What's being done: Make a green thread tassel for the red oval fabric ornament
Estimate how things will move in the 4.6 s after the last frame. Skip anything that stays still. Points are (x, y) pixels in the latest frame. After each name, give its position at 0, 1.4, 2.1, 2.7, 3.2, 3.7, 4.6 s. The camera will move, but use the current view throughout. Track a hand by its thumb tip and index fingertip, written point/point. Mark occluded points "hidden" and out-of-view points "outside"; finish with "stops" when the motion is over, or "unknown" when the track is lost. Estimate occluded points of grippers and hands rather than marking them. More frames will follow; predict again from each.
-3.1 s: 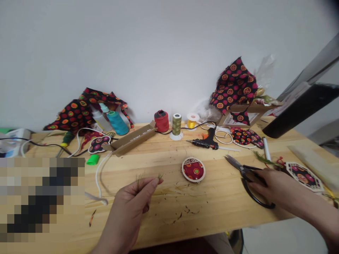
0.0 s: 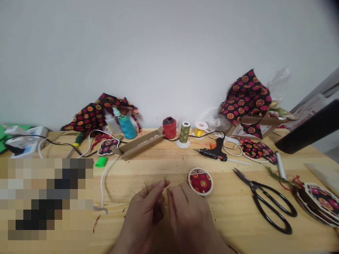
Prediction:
bundle of green threads: (165, 184) (163, 185) (167, 190) (171, 192) (176, 198) (179, 181) (208, 170)
left hand: (165, 180)/(169, 182) (165, 182)/(161, 196) (170, 189)/(169, 201) (173, 192)/(176, 193) (165, 183)/(170, 179) (163, 184)/(160, 171) (170, 186)/(169, 179)
right hand: (174, 193)/(170, 204) (175, 199)/(167, 205) (167, 196)/(165, 184) (170, 191)/(174, 192) (179, 179)/(182, 185) (190, 162)/(191, 166) (212, 155)/(214, 160)

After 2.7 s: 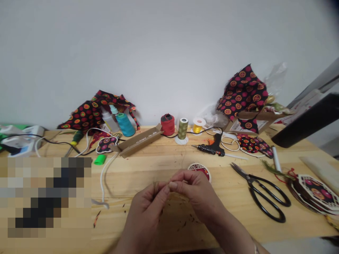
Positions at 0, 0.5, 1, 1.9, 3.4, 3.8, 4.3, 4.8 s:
bundle of green threads: (169, 186) (174, 191) (177, 175) (204, 163) (178, 182) (176, 183) (175, 182) (173, 184)
left hand: (171, 186)/(174, 188) (163, 178)/(168, 174) (161, 179)/(158, 167) (169, 180)/(167, 174) (165, 168)/(161, 159) (162, 164)/(159, 157) (167, 168)/(166, 165) (166, 166)/(165, 164)
right hand: (168, 185)/(172, 186) (177, 174)/(180, 180) (187, 156)/(189, 160) (208, 149)/(210, 154) (181, 165)/(181, 168) (179, 167)/(180, 170) (178, 168)/(178, 168) (177, 167)/(179, 173)

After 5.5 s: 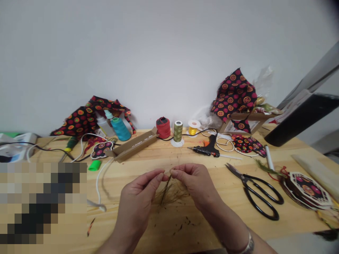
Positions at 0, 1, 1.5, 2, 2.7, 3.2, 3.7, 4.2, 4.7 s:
bundle of green threads: (166, 188) (171, 184) (168, 181) (168, 174) (166, 168) (167, 168) (168, 167) (168, 172) (173, 168)
left hand: (163, 173)/(163, 170) (156, 169)/(162, 162) (164, 168)/(177, 174) (168, 171)/(173, 172) (164, 171)/(169, 174) (165, 172)/(169, 180) (165, 172)/(168, 181) (167, 174)/(168, 185) (167, 174)/(169, 184)
right hand: (170, 172)/(169, 174) (174, 167)/(174, 172) (169, 162)/(168, 167) (171, 159)/(171, 165) (169, 167)/(168, 169) (173, 163)/(173, 170) (180, 154)/(176, 154) (166, 172)/(166, 171) (177, 157)/(185, 167)

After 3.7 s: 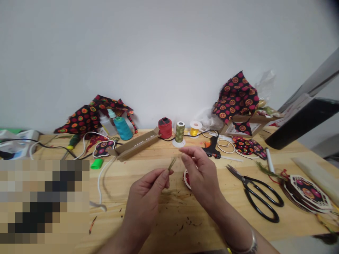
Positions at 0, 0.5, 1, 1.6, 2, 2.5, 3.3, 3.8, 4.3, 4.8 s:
bundle of green threads: (171, 167) (171, 171) (176, 168) (182, 159) (181, 158) (182, 156) (195, 153) (174, 172) (167, 200) (163, 202)
left hand: (168, 172)/(171, 180) (169, 173)/(171, 184) (170, 173)/(171, 184) (167, 171)/(170, 181) (167, 170)/(169, 180) (166, 170)/(168, 172) (165, 170)/(165, 167) (174, 178)/(187, 184) (171, 177)/(175, 179) (168, 173)/(171, 177)
right hand: (183, 154)/(179, 154) (169, 171)/(169, 171) (180, 157)/(188, 167) (195, 139)/(203, 151) (196, 137)/(203, 149) (200, 136)/(206, 147) (201, 135)/(206, 145) (176, 158)/(180, 163) (173, 213)/(167, 223) (157, 248)/(159, 253)

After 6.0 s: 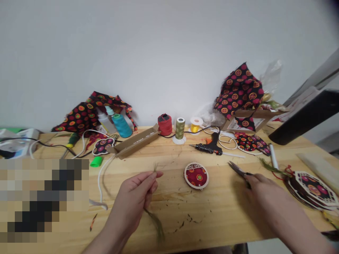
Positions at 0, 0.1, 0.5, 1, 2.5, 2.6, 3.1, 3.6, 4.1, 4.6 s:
black scissors: (251, 180) (253, 182) (254, 184) (242, 203) (192, 189) (193, 190) (194, 192) (219, 226) (251, 181) (253, 185)
bundle of green threads: (151, 212) (151, 211) (151, 213) (151, 213) (151, 219) (151, 219) (151, 220) (150, 216) (150, 218) (151, 223)
left hand: (159, 172)/(163, 173) (159, 173)/(162, 174) (159, 174)/(162, 177) (157, 173)/(161, 176) (159, 177)/(164, 181) (159, 177)/(164, 181) (157, 177)/(161, 180) (155, 172)/(158, 174) (156, 174)/(161, 178) (146, 168)/(164, 178)
right hand: (248, 185)/(242, 182) (255, 191)/(250, 186) (261, 188)/(255, 182) (238, 212)/(232, 202) (182, 184)/(185, 205) (184, 180)/(186, 203) (181, 198)/(192, 211) (225, 239)/(229, 237) (254, 186)/(257, 191) (183, 177)/(179, 177)

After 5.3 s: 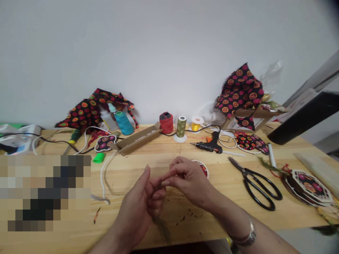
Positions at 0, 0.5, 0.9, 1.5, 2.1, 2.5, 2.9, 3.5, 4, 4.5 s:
bundle of green threads: (158, 219) (157, 215) (158, 214) (159, 214) (161, 214) (161, 214) (161, 214) (164, 205) (164, 204) (158, 205)
left hand: (153, 165)/(172, 180) (144, 163)/(170, 169) (146, 173)/(167, 169) (153, 171)/(169, 170) (170, 180)/(176, 181) (170, 180)/(172, 193) (170, 181)/(170, 194) (169, 183)/(172, 193) (169, 183)/(172, 194) (165, 176)/(167, 185)
right hand: (162, 181)/(162, 182) (167, 180)/(163, 182) (160, 184)/(158, 183) (162, 181)/(161, 188) (167, 177)/(170, 186) (168, 177)/(172, 187) (171, 174)/(171, 177) (173, 171)/(170, 169) (174, 168)/(177, 174) (186, 153)/(183, 156)

